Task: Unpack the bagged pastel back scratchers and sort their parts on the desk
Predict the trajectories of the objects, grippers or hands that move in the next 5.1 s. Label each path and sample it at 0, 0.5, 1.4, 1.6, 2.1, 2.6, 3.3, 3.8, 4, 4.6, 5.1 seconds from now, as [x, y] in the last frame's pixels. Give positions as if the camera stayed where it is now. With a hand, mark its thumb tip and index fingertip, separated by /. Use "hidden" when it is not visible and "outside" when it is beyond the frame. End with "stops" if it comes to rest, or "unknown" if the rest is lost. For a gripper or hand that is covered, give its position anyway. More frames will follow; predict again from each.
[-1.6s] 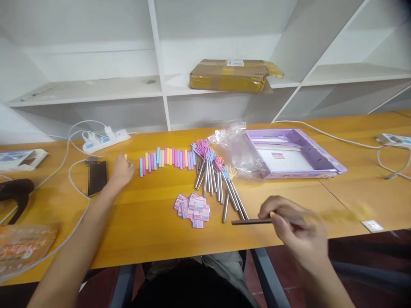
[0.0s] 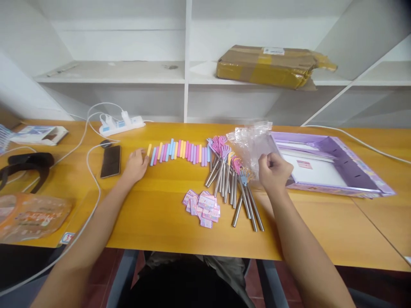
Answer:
telescopic metal rod with yellow claw: [220, 171] [220, 171] [220, 171] [220, 171] [230, 174] [235, 169] [252, 160] [241, 163] [230, 167] [217, 166] [219, 166]
yellow handle sleeve: [149, 151] [150, 151] [150, 151] [150, 151] [149, 150] [145, 151] [140, 142] [186, 172] [187, 179] [190, 181] [189, 183]
left hand: [146, 157]/[145, 152] [147, 159]/[147, 154] [147, 158]/[146, 154] [147, 158]/[145, 153] [149, 156]/[146, 152] [142, 155]/[144, 154] [136, 149]/[138, 145] [177, 175]/[180, 185] [177, 180]/[179, 190] [181, 183]/[181, 191] [181, 185]/[182, 187]
right hand: [263, 156]/[269, 169] [248, 159]/[255, 170] [258, 157]/[266, 168] [260, 156]/[268, 167] [226, 168]/[233, 176] [233, 164]/[237, 173] [249, 155]/[251, 162] [241, 164]/[244, 170] [240, 166]/[244, 172] [237, 168]/[239, 173] [237, 169]/[238, 173]

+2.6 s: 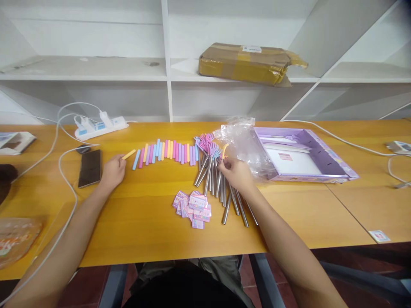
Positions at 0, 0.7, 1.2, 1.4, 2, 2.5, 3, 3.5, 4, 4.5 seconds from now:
telescopic metal rod with yellow claw: [221, 169] [236, 160] [223, 166] [211, 171] [197, 171] [199, 171] [198, 172] [196, 176] [202, 171] [207, 172]
yellow handle sleeve: [128, 155] [121, 146] [173, 175] [175, 182] [178, 185] [177, 186] [177, 186] [181, 192] stops
left hand: [125, 160]/[128, 159] [116, 154]/[120, 149] [164, 179]/[168, 189] [164, 185]/[167, 195] [169, 187]/[170, 195] [169, 189]/[171, 190] [169, 189]/[171, 191] [173, 194]/[174, 200] [172, 191]/[173, 199] [172, 192]/[174, 195]
right hand: [220, 162]/[226, 171] [235, 152]/[238, 160] [228, 162]/[231, 168] [227, 164]/[231, 170] [224, 167]/[227, 172] [224, 167]/[225, 172] [223, 168]/[224, 173] [214, 174]/[214, 181] [217, 170]/[210, 178] [221, 164]/[216, 176]

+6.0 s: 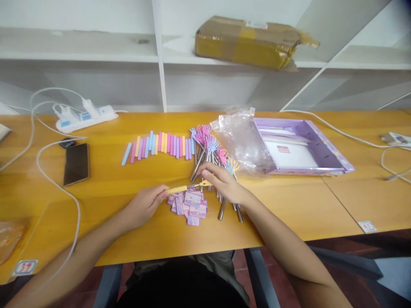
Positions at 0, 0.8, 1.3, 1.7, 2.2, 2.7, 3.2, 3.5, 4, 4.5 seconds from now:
telescopic metal rod with yellow claw: [196, 186] [190, 216] [212, 212] [216, 217] [221, 214] [202, 220] [188, 221] [188, 224] [187, 222] [212, 212]
yellow handle sleeve: [175, 190] [168, 214] [132, 219] [101, 223] [116, 221] [179, 228] [166, 222] [166, 224] [167, 222] [101, 217]
left hand: [169, 192]/[168, 199] [173, 222]/[171, 219] [95, 221]/[98, 224] [101, 228]/[101, 223] [109, 226]/[117, 215] [174, 235]/[181, 224] [169, 226]/[169, 221] [170, 228]/[170, 222] [168, 224]/[169, 220] [97, 218]/[104, 211]
right hand: [204, 171]/[199, 176] [208, 214]/[198, 211] [324, 215]/[302, 205] [314, 218]/[300, 201] [310, 212]/[303, 201] [238, 217]/[226, 205] [210, 223]/[203, 213] [204, 226]/[199, 219] [210, 224]/[203, 218] [292, 213]/[284, 203]

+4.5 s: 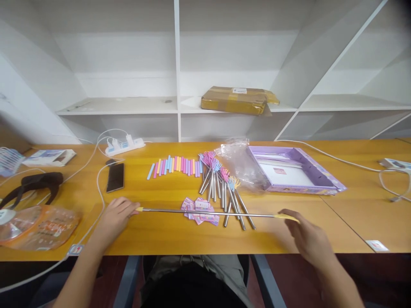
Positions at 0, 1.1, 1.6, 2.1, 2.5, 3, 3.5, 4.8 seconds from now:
telescopic metal rod with yellow claw: [217, 213] [226, 212] [200, 223] [200, 221] [199, 222] [220, 209] [214, 210] [197, 176]
yellow handle sleeve: [137, 210] [146, 213] [183, 223] [183, 221] [182, 222] [140, 210] [141, 211] [186, 185]
left hand: [135, 209]/[139, 206] [148, 215]/[150, 212] [186, 225]/[186, 224] [185, 223]/[187, 220] [183, 221]/[182, 219] [136, 211]/[137, 209] [144, 213]/[143, 212] [191, 186]/[188, 192]
right hand: [286, 220]/[281, 213] [299, 209]/[294, 210] [214, 226]/[209, 223] [214, 222]/[210, 226] [213, 222]/[211, 228] [297, 206]/[296, 217] [286, 209]/[285, 217] [226, 163]/[227, 170]

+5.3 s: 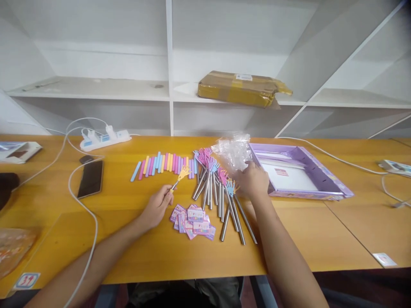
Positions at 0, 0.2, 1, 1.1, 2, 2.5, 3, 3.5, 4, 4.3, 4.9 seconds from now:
telescopic metal rod with yellow claw: [178, 182] [179, 185] [182, 187] [184, 187] [204, 187] [187, 194] [187, 196] [185, 198] [164, 188] [155, 183] [149, 190]
yellow handle sleeve: [170, 192] [171, 194] [174, 204] hidden hidden hidden hidden hidden [181, 196] [179, 192] [172, 204]
narrow clear plastic bag: hidden [241, 157] [195, 175] [166, 177] [139, 171] [136, 170] [144, 174] [146, 175] [134, 174] [135, 177] [147, 186]
left hand: [172, 192]/[174, 196] [173, 194]/[176, 196] [185, 212]/[187, 203] [187, 213]/[187, 210] [159, 183]/[160, 186] [160, 184]/[162, 186] [168, 190]/[169, 189] [172, 194]/[171, 195] [170, 191]/[171, 194] [165, 187]/[166, 190] [181, 209]/[184, 207]
right hand: [240, 170]/[245, 165] [240, 168]/[249, 163] [200, 189]/[201, 188] [187, 202]/[191, 203] [209, 186]/[201, 193] [192, 199]/[191, 204] [190, 201]/[186, 204] [187, 204]/[184, 199] [188, 203]/[190, 211] [189, 202]/[185, 196] [182, 216]/[183, 202]

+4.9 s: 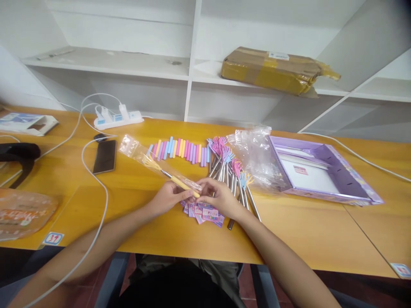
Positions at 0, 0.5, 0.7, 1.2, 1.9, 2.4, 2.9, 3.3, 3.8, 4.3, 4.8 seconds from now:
telescopic metal rod with yellow claw: [162, 172] [164, 160] [164, 160] [175, 160] [171, 165] [176, 166] [208, 192] [191, 226] [188, 237] [189, 245] [188, 246]
yellow handle sleeve: [184, 187] [179, 177] [179, 178] [187, 184] [189, 189] [192, 192] [198, 225] [192, 262] [188, 270] [187, 278] [186, 279]
narrow clear plastic bag: [161, 168] [167, 161] [168, 161] [175, 163] [172, 166] [176, 167] [206, 199] [191, 238] [189, 246] [189, 250] [188, 250]
small pink and purple label card: hidden hidden hidden hidden hidden hidden hidden hidden [204, 200] [206, 196] [210, 192]
left hand: [194, 193]/[196, 192] [189, 184]/[190, 187] [188, 183]/[189, 185] [194, 192]/[192, 197] [198, 201]/[198, 200] [198, 199]/[195, 205] [200, 243]/[196, 244] [192, 190]/[191, 183] [191, 185]/[189, 187] [192, 188]/[191, 191] [191, 187]/[191, 191]
right hand: [194, 200]/[195, 187] [213, 183]/[201, 174] [206, 190]/[199, 183] [199, 198]/[198, 197] [198, 195]/[207, 198] [200, 192]/[206, 202] [207, 187]/[205, 190] [193, 230]/[195, 229] [205, 208]/[206, 196] [205, 197]/[207, 195] [210, 196]/[211, 201]

